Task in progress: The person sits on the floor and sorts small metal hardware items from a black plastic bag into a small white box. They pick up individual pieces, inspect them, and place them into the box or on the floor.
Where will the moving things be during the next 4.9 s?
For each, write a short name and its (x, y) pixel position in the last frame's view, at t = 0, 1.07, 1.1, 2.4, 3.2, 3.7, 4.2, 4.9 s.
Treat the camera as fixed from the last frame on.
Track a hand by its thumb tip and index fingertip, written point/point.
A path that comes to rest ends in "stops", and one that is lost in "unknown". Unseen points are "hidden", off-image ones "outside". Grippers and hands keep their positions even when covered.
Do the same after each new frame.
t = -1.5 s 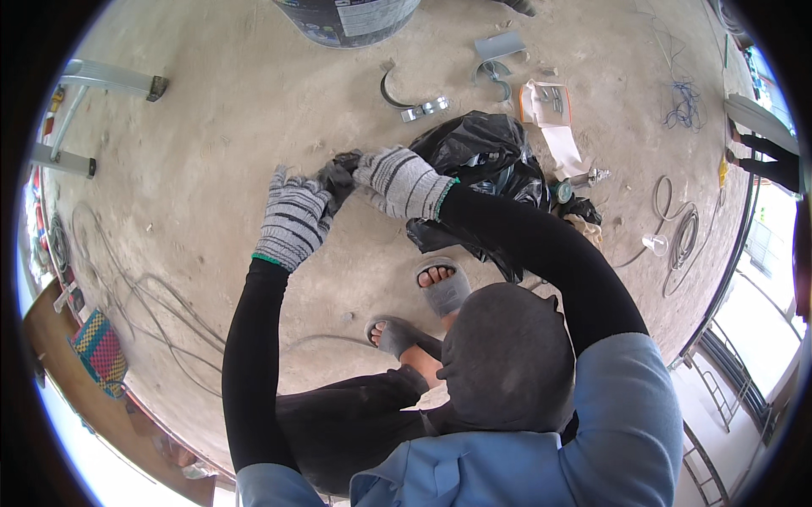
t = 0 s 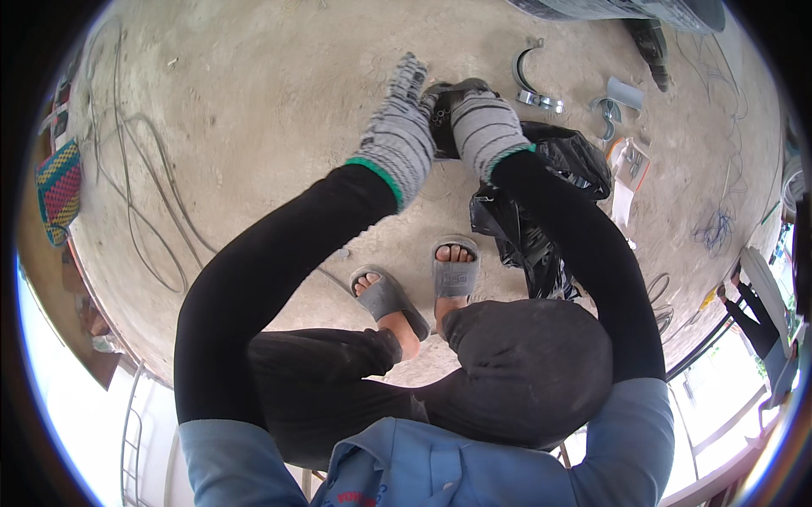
small black plastic bag: (445, 114) (399, 102) (397, 103) (423, 106) (410, 113) (409, 107) stops
left hand: (421, 128)/(429, 97) (410, 143)/(394, 108) (409, 146)/(395, 112) (413, 135)/(412, 109) (402, 134)/(394, 130) (396, 117)/(417, 120) (388, 126)/(411, 134) (406, 123)/(389, 132)
right hand: (458, 120)/(458, 104) (422, 108)/(426, 101) (421, 107)/(424, 100) (453, 117)/(448, 112) (436, 108)/(437, 102) (451, 131)/(444, 130) (450, 140)/(443, 139) (445, 111)/(445, 108)

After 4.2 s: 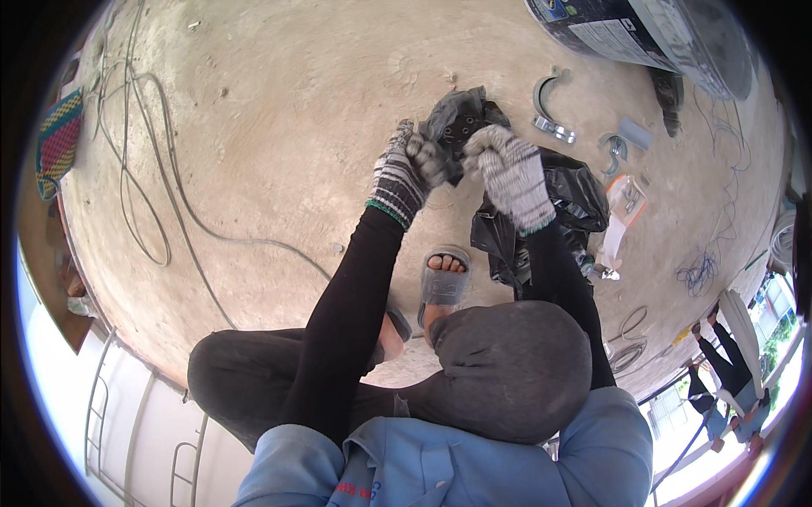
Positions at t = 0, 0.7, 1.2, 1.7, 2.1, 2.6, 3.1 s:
handful of small metal nuts: hidden hidden (433, 145) hidden hidden hidden (421, 170)
left hand: (418, 130)/(439, 142) (435, 130)/(415, 135) (415, 123)/(440, 129) (455, 133)/(431, 160) (444, 140)/(426, 152) (435, 135)/(426, 152) (396, 140)/(419, 149)
right hand: (476, 156)/(469, 154) (470, 125)/(471, 122) (500, 135)/(501, 128) (478, 130)/(481, 123) (464, 137)/(474, 121) (477, 135)/(472, 130) (456, 178)/(448, 170)

